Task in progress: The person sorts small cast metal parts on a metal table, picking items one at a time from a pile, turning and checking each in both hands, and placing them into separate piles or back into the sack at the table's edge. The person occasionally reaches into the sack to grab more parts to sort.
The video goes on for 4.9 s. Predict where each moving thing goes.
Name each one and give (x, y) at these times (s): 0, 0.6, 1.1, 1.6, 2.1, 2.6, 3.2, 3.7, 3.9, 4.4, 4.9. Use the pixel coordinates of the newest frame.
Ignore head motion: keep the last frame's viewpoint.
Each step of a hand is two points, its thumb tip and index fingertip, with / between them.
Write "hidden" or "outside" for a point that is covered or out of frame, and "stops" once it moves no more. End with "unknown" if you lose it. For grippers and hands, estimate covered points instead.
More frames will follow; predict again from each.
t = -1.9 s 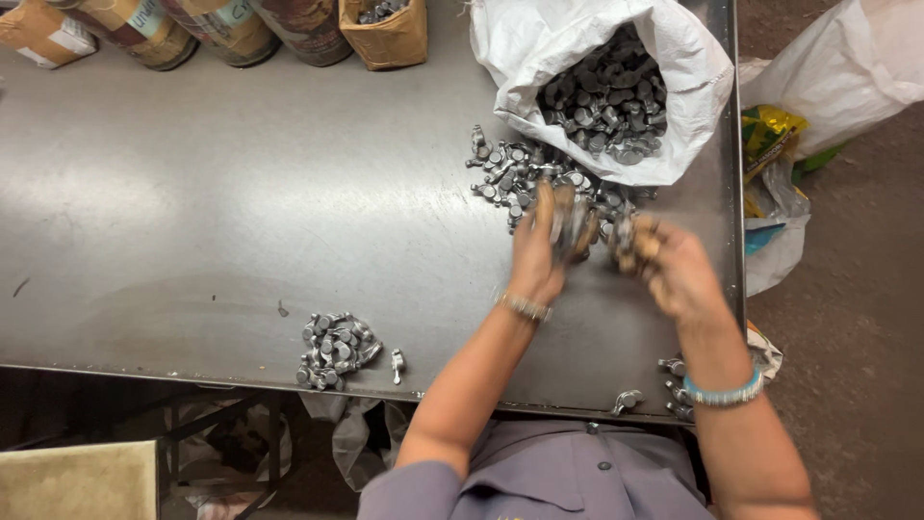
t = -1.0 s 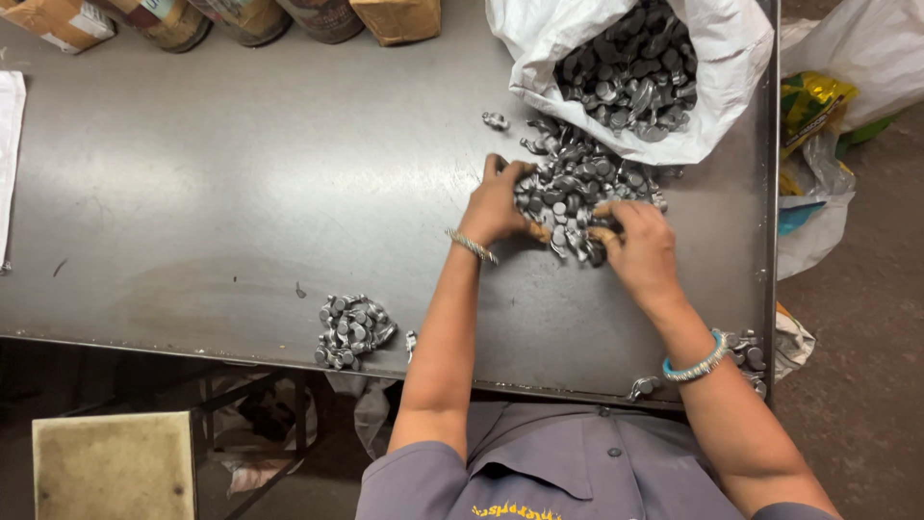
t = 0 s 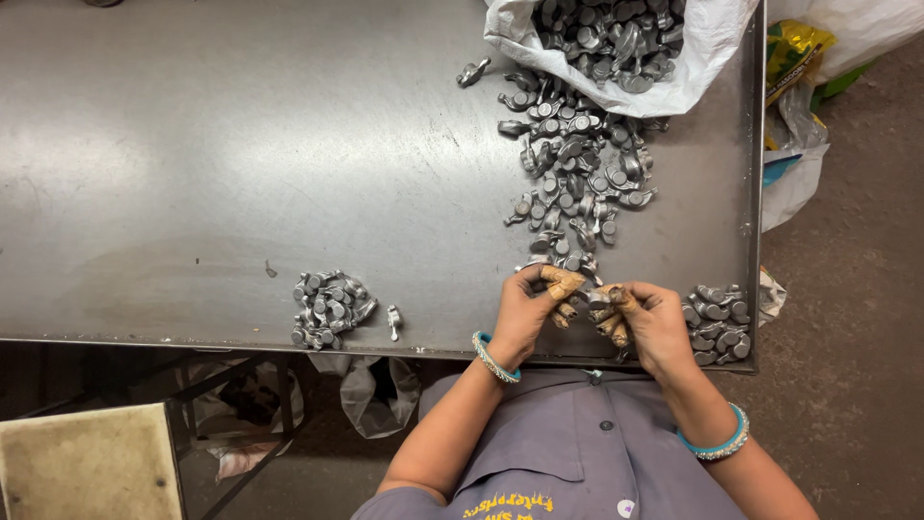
handful of cast metal parts: hidden (524, 286) (513, 284) (523, 291) (533, 283) (545, 285) (544, 295) (572, 241) (600, 62) hidden hidden
small bunch of cast metal parts: (602, 305) (602, 273) (606, 276) (609, 280) (614, 276) (618, 271) (618, 237) (636, 224) (659, 104) (646, 203) (635, 279)
left hand: (569, 278)/(574, 278) (524, 263)/(537, 272) (527, 259)/(535, 261) (536, 281)/(533, 271) (515, 249)/(536, 264) (538, 264)/(553, 262) (539, 254)/(558, 272) (566, 187)/(586, 208) (573, 8)/outside (545, 243)/(521, 190) (554, 266)/(537, 224)
right hand: (612, 291)/(597, 291) (595, 274)/(607, 249) (587, 274)/(572, 237) (619, 287)/(609, 266) (584, 266)/(579, 229) (634, 270)/(623, 254) (607, 237)/(625, 214) (648, 219)/(630, 206) (670, 106)/(668, 73) (610, 239)/(594, 217) (655, 275)/(640, 259)

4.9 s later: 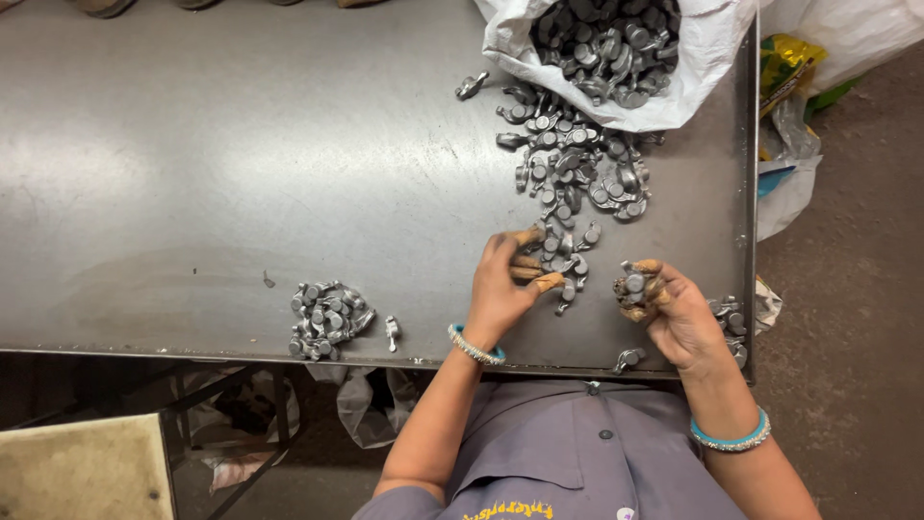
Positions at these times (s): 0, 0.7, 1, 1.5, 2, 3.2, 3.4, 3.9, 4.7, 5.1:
handful of cast metal parts: hidden (524, 298) (533, 306) (542, 306) (481, 296) (395, 319) (508, 316) (508, 311) (508, 307) (531, 304)
small bunch of cast metal parts: (632, 289) (590, 244) (623, 271) (577, 286) hidden (588, 296) (573, 300) (567, 312) (575, 281) (580, 288)
small cast metal rocker part: hidden hidden hidden hidden hidden (402, 314) (384, 317) stops
small cast metal rocker part: hidden hidden hidden hidden hidden hidden hidden (543, 307) (397, 333) (397, 333)
left hand: (552, 276)/(534, 234) (554, 294)/(546, 287) (567, 308)/(556, 296) (519, 264)/(550, 289) (501, 278)/(507, 269) (430, 306)/(411, 307) (520, 294)/(536, 295) (537, 310)/(540, 303) (540, 316)/(540, 286) (559, 296)/(555, 298)
right hand: (652, 285)/(637, 269) (598, 251)/(586, 228) (636, 264)/(626, 251) (576, 288)/(567, 272) (548, 297)/(528, 288) (610, 295)/(586, 280) (593, 302)/(578, 283) (564, 308)/(566, 273) (598, 282)/(596, 264) (592, 291)/(586, 272)

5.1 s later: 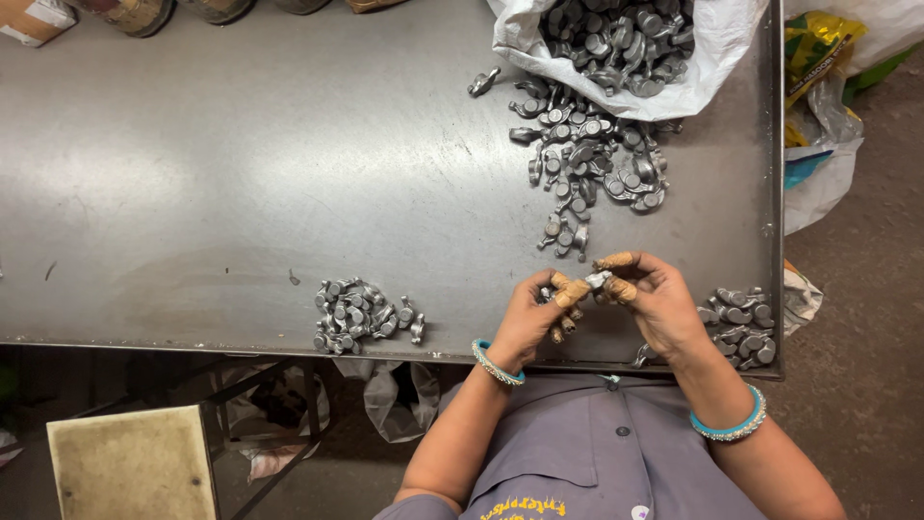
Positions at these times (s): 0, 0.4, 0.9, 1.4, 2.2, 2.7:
handful of cast metal parts: (550, 299) (518, 260) (538, 262) (566, 310) (541, 301) (548, 295)
small bunch of cast metal parts: (601, 283) (609, 277) (621, 270) (603, 267) (638, 280) (594, 249)
left hand: (578, 291)/(575, 293) (548, 255)/(546, 235) (560, 266)/(556, 237) (567, 274)/(582, 273) (538, 270)/(557, 268) (536, 261)/(562, 265)
right hand: (612, 285)/(607, 267) (579, 265)/(571, 225) (625, 274)/(631, 243) (602, 282)/(601, 254) (657, 266)/(637, 264) (593, 259)/(588, 234)

